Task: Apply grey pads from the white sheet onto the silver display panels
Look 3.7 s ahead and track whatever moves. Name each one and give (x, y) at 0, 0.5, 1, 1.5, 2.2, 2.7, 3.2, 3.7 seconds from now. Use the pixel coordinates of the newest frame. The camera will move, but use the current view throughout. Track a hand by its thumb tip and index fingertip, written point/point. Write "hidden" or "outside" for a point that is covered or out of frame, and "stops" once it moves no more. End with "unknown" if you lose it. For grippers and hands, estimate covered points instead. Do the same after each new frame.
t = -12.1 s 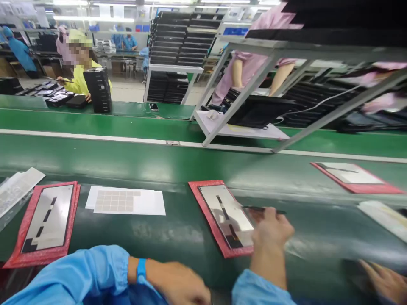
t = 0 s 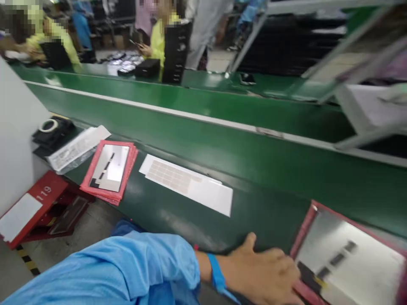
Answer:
black tweezers: hidden hidden (201, 217) (209, 184) stops
silver display panel on red bubble sleeve: (347, 263) (220, 210) stops

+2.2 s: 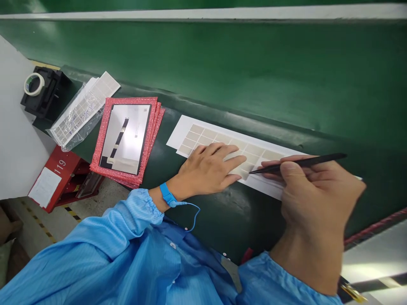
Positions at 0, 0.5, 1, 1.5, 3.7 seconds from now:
silver display panel on red bubble sleeve: (378, 263) (378, 263) (378, 263) (378, 263) outside
left hand: (235, 174)/(242, 161) (235, 174)/(242, 161) (235, 175)/(242, 161) (234, 176)/(243, 161) (345, 292)/(359, 282)

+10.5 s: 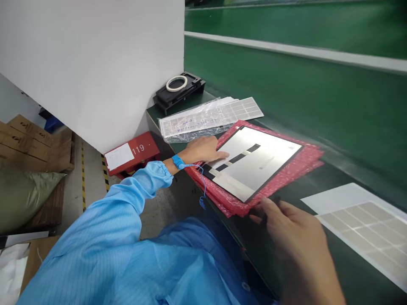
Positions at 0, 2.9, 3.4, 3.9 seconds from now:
silver display panel on red bubble sleeve: (253, 163) outside stops
stack of panels in red bubble sleeves: (258, 171) (400, 80) stops

